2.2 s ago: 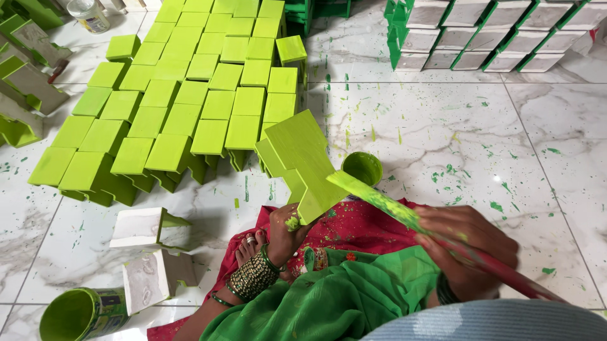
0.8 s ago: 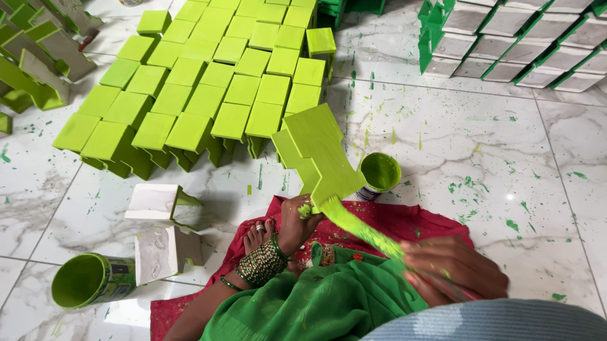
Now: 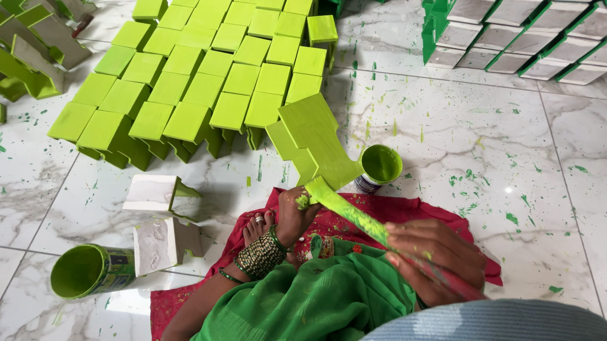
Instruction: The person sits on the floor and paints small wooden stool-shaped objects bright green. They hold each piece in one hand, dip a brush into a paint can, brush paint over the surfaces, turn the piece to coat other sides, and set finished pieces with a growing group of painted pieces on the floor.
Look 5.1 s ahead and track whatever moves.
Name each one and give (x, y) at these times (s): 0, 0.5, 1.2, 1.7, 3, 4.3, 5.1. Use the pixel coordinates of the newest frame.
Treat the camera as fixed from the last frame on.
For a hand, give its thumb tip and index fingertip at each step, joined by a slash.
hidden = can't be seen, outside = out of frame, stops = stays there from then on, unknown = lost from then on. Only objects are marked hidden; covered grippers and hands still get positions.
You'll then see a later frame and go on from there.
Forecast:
small lime-green wooden stool: (315, 143) (299, 141) (296, 139) (296, 141) (312, 146) (321, 152) (324, 155)
red-handled paintbrush: (391, 239) (474, 234) (416, 232) (423, 221) (455, 242) (444, 184) (410, 171)
right hand: (385, 253)/(394, 246) (494, 237)/(500, 237) (412, 236)/(428, 227) (417, 221)/(435, 215) (461, 263)/(462, 250) (439, 184)/(449, 179) (402, 168)/(413, 158)

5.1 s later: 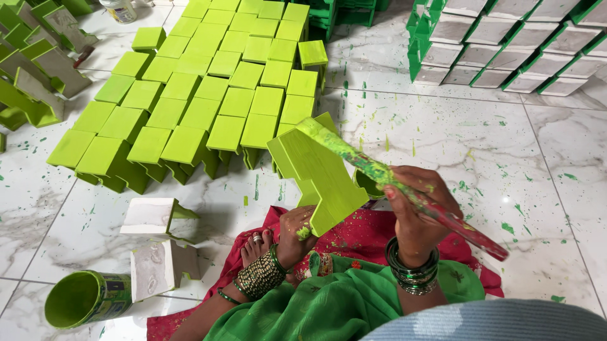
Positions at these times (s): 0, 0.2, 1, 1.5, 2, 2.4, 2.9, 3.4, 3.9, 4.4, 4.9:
small lime-green wooden stool: (318, 173) (311, 169) (313, 167) (310, 165) (314, 161) (310, 160) (295, 162) (306, 194) (288, 205) (296, 207) (296, 206)
red-handled paintbrush: (398, 187) (417, 222) (429, 252) (398, 220) (404, 254) (406, 262) (470, 236) (448, 204) (402, 188) (389, 192) (432, 198)
left hand: (322, 229)/(326, 214) (321, 226)/(323, 212) (322, 225)/(324, 208) (324, 222)/(324, 211) (330, 218)/(325, 212) (325, 218)/(322, 212) (315, 208)/(314, 200) (308, 208)/(307, 198) (270, 205)/(277, 198) (278, 210)/(286, 204) (262, 203)/(280, 197)
right hand: (390, 184)/(400, 174) (408, 220)/(415, 210) (434, 255)/(437, 248) (388, 219)/(395, 210) (416, 266)/(423, 259) (419, 279)/(430, 270) (480, 250)/(487, 244) (435, 205)/(447, 195) (393, 185)/(398, 183) (381, 190)/(387, 187) (433, 194)/(435, 191)

